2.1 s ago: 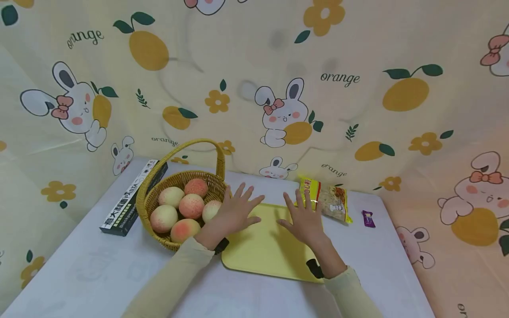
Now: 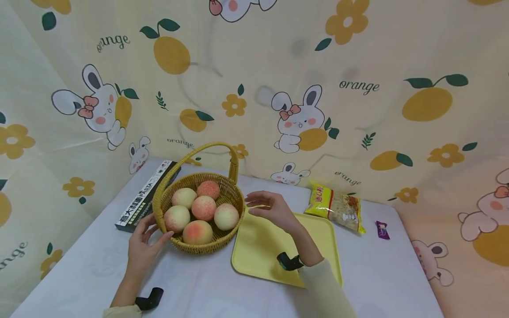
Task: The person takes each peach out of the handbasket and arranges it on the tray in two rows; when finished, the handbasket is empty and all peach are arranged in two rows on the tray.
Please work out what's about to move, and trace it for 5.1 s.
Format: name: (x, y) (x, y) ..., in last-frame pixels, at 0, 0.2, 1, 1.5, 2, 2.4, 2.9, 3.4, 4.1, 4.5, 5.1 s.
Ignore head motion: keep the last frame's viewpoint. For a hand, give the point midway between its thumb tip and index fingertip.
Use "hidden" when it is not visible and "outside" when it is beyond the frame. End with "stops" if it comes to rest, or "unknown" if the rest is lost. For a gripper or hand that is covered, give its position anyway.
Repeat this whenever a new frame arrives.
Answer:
pale peach with pink blush: (226, 216) (226, 216) (226, 216) (227, 217) (227, 218) (228, 217) (226, 220) (227, 215) (253, 204) (264, 214) (263, 213)
right hand: (253, 204) (245, 202) (225, 207) (224, 209) (223, 213) (224, 217) (225, 222) (226, 216) (255, 202) (264, 212) (263, 211)

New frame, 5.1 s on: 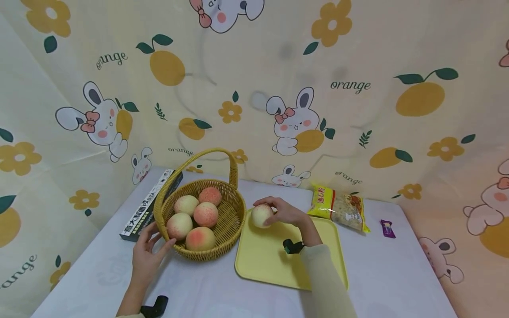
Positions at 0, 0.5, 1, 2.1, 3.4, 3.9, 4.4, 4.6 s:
right hand: (263, 214) (262, 215) (262, 216) (261, 213) (218, 199) (207, 205) (207, 213) (206, 216)

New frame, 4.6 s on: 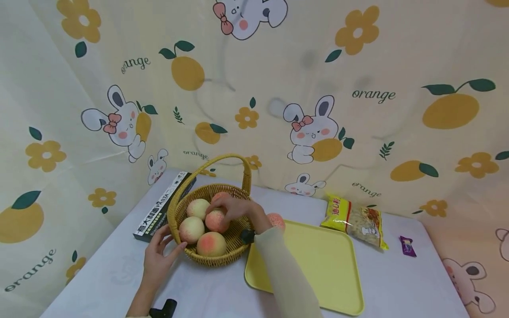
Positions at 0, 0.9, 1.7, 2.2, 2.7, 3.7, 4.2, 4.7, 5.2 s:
pink speckled peach: (217, 221) (218, 217) (252, 203) (289, 211) (303, 227) (304, 233) stops
right hand: (218, 221) (221, 215) (256, 199) (294, 206) (308, 222) (308, 226) (304, 226) (301, 208) (260, 202)

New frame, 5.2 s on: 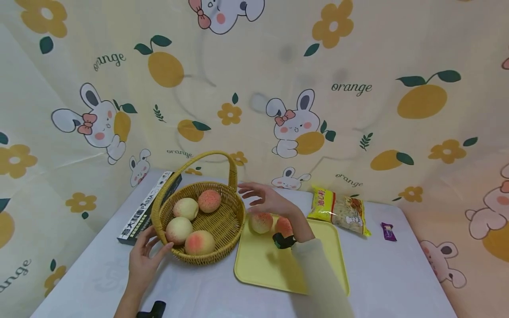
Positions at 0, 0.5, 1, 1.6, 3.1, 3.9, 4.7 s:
large yellow peach with red patch: (200, 243) (200, 243) (200, 243) (199, 244) (199, 243) (210, 227) (235, 210)
right hand: (246, 198) (217, 219) (203, 232) (201, 241) (200, 241) (213, 222) (238, 205)

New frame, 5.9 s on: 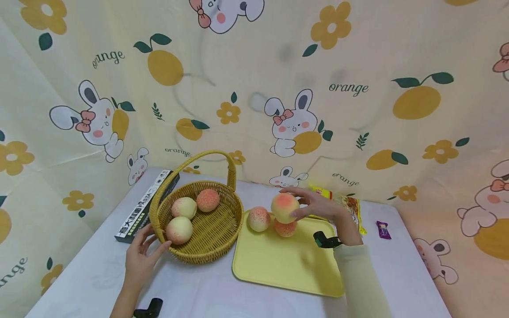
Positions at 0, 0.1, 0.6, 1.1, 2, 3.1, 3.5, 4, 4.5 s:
large yellow peach with red patch: (285, 208) (291, 208) (311, 215) (313, 225) (314, 232) stops
right hand: (290, 203) (295, 204) (315, 210) (317, 220) (318, 227) (321, 226) (319, 217) (271, 197) (230, 195)

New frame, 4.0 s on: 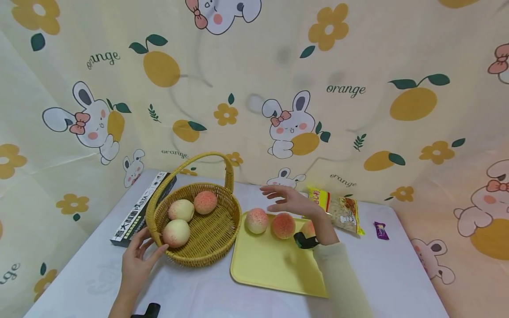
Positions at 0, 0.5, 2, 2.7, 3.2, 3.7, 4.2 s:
right hand: (269, 199) (228, 197) (206, 194) (205, 203) stops

